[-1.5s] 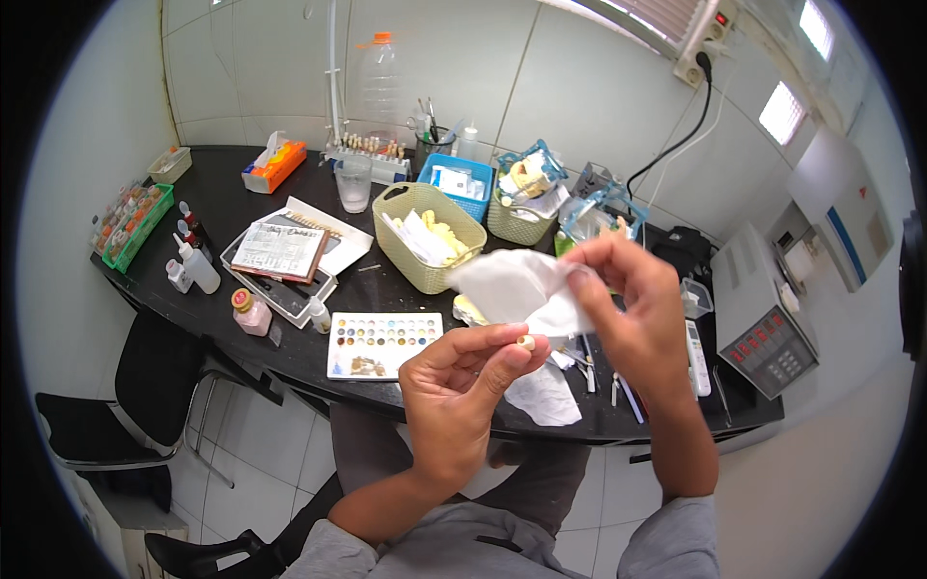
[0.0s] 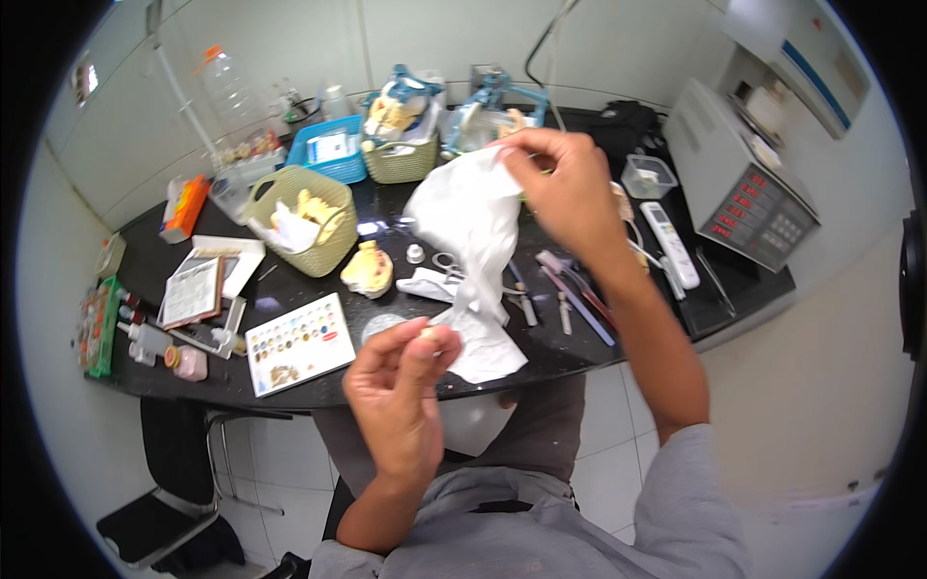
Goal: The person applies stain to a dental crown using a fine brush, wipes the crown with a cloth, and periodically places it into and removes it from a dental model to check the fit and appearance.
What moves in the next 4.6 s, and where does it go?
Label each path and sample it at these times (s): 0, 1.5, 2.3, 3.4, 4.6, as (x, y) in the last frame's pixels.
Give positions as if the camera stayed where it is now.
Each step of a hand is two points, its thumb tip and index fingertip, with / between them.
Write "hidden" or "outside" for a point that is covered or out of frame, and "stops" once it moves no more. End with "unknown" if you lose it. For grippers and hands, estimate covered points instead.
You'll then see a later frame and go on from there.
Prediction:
small ivory dental crown: (430, 333) (700, 292) (661, 226) (542, 373) (528, 366)
large white tissue: (471, 217) (449, 221) stops
yellow and white dental model on hinged articulator: (626, 217) (628, 257) (591, 191) (493, 421) (482, 415)
left hand: (420, 343)/(415, 321) (617, 300)/(619, 258) (593, 194)/(576, 172) (508, 434)/(463, 336) (507, 416)/(452, 327)
right hand: (509, 151)/(502, 148) (702, 292)/(702, 287) (668, 223)/(663, 222) (554, 376)/(543, 356) (546, 368)/(530, 350)

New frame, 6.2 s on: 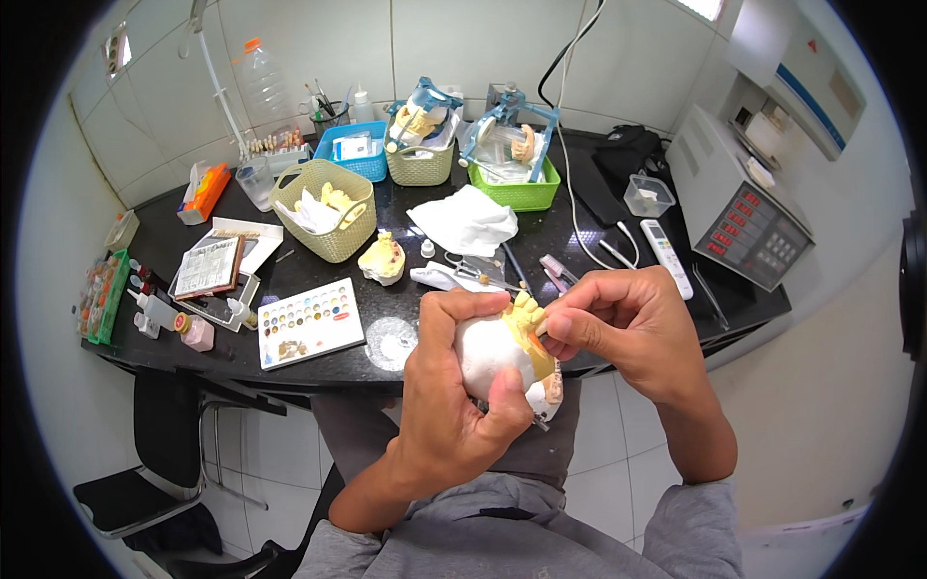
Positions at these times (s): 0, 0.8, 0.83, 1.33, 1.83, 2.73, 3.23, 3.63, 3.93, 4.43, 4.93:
small ivory dental crown: (542, 327) (544, 332) (543, 332) (565, 329) (553, 344) (562, 345) (531, 417) (525, 385) (518, 388) (517, 383) (517, 373)
yellow and white dental model on hinged articulator: (507, 355) (506, 359) (505, 359) (487, 397) (513, 425) (473, 407) (464, 401) (472, 402) (473, 403) (477, 398) (478, 387)
left hand: (513, 373)/(492, 299) (514, 380)/(494, 303) (514, 380)/(494, 304) (533, 404)/(494, 310) (553, 427)/(536, 334) (465, 415)/(473, 351) (542, 447)/(468, 334) (546, 438)/(471, 346) (545, 433)/(470, 347) (541, 417)/(470, 342) (541, 409)/(470, 334)
right hand: (555, 321)/(544, 323) (555, 330)/(545, 323) (554, 330)/(545, 324) (576, 324)/(557, 315) (562, 345)/(546, 331) (568, 347)/(556, 335) (534, 426)/(532, 396) (530, 391)/(528, 373) (523, 395)/(518, 377) (522, 391)/(520, 373) (526, 375)/(524, 363)

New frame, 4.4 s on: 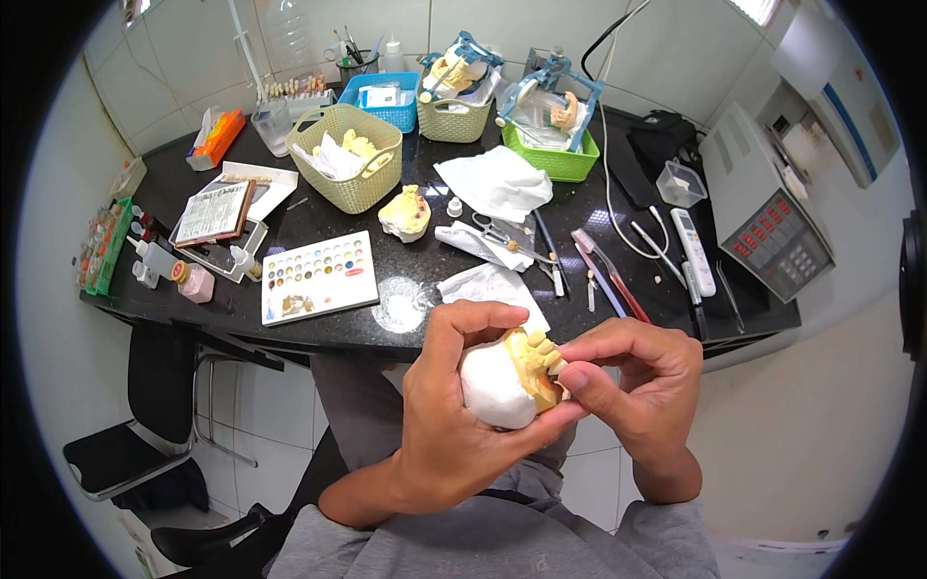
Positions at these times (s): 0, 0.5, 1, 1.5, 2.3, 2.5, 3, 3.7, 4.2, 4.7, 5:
small ivory dental crown: (558, 366) (558, 354) (571, 348) (574, 345) (574, 342) (574, 339) (653, 326) (706, 317) (681, 314) (660, 314) (605, 345)
yellow and white dental model on hinged articulator: (510, 378) (512, 366) (530, 361) (533, 358) (531, 355) (532, 351) (520, 318) (566, 193) (568, 204) (560, 225) (549, 232)
left hand: (576, 405)/(510, 314) (577, 396)/(511, 305) (586, 391)/(526, 308) (586, 388)/(528, 302) (588, 388)/(531, 299) (588, 384)/(534, 291) (566, 342)/(516, 260) (583, 204)/(552, 157) (572, 226)/(554, 189) (559, 253)/(549, 204) (584, 350)/(575, 314)
right hand: (564, 375)/(561, 354) (569, 358)/(565, 344) (578, 348)/(575, 344) (580, 344)/(577, 340) (581, 340)/(574, 337) (584, 336)/(574, 331) (662, 326)/(653, 312) (711, 316)/(704, 306) (686, 315)/(678, 305) (666, 315)/(656, 305) (610, 346)/(600, 335)

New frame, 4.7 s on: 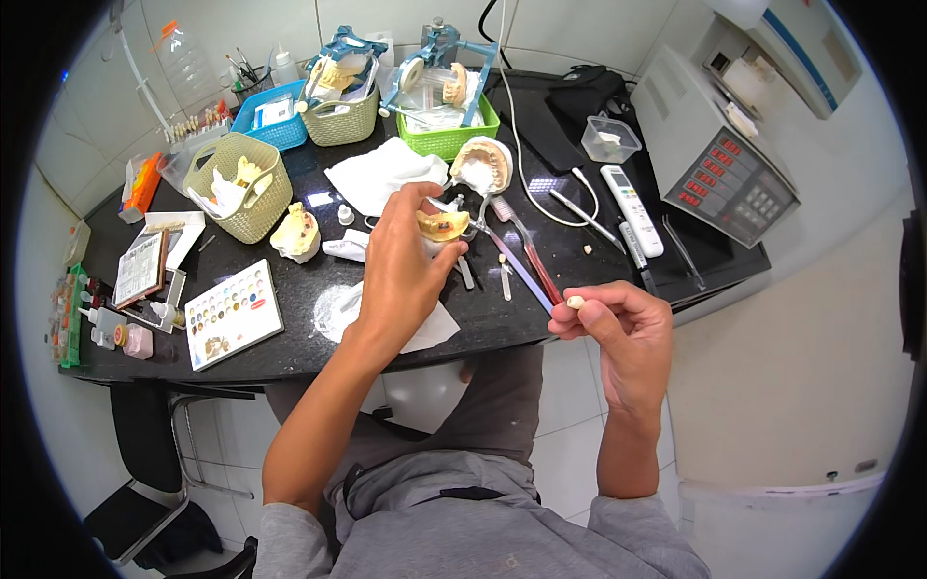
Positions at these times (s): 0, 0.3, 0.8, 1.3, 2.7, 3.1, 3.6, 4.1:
small ivory dental crown: (575, 301) (511, 346) (417, 384) (432, 346) (321, 388) (290, 396) (286, 402) (332, 383)
fine brush with dark blue handle: (444, 242) (444, 242) (444, 242) hidden (175, 206) (179, 106) (233, 162) (400, 305)
left hand: (458, 245)/(435, 193) (487, 355)/(468, 317) (417, 389)/(407, 374) (425, 344)/(428, 332) (320, 395)/(318, 385) (289, 402)/(287, 394) (285, 406)/(282, 396) (328, 389)/(325, 377)
right hand: (581, 302)/(570, 291) (517, 347)/(504, 335) (460, 357)/(456, 356) (485, 248)/(486, 241) (232, 196)/(245, 191) (177, 126)/(190, 114) (159, 118)/(179, 103) (430, 314)/(434, 307)

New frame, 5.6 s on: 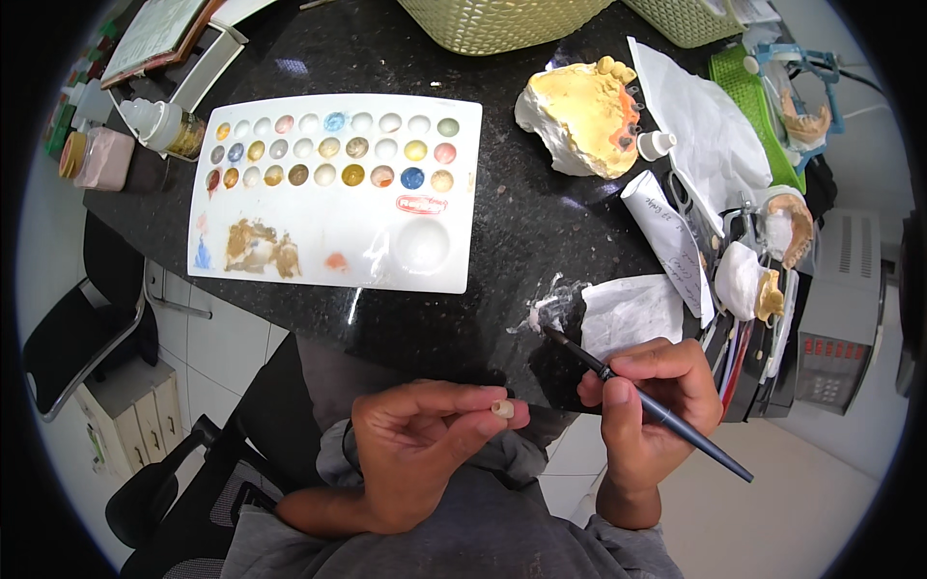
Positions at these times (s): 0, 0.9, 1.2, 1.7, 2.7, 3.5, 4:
fine brush with dark blue handle: (652, 407) (581, 492) (578, 493) (574, 490) (576, 486) (575, 483) (572, 492)
left hand: (491, 414)/(491, 394) (501, 409)/(506, 382) (502, 411)/(508, 382) unknown
right hand: (599, 380)/(622, 362) (561, 446)/(593, 425) (547, 446)/(585, 436) (545, 444)/(580, 436) (546, 444)/(577, 434) (551, 450)/(586, 440) (537, 452)/(572, 438)

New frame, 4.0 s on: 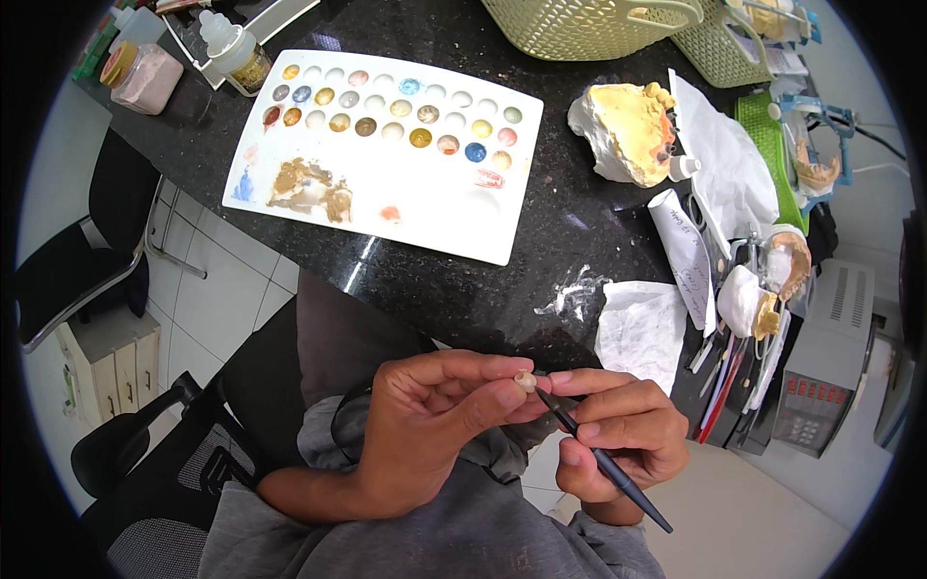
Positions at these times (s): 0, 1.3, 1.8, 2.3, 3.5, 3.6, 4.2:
small ivory dental crown: (524, 381) (529, 383) (514, 387) (581, 455) (757, 248) (759, 251) (769, 296)
fine brush with dark blue handle: (600, 457) (598, 461) (709, 486) (682, 343) (743, 393) stops
left hand: (505, 385)/(521, 364) (516, 392)/(522, 371) (511, 398)/(514, 373) (569, 463)/(578, 437) (753, 265)/(739, 226) (751, 268)/(742, 230) (767, 306)/(755, 270)
right hand: (544, 436)/(582, 423) (545, 436)/(580, 426) (642, 467)/(658, 457) (680, 394)/(711, 363) (737, 156)/(754, 150) (737, 157)/(752, 150) (745, 135)/(754, 124)

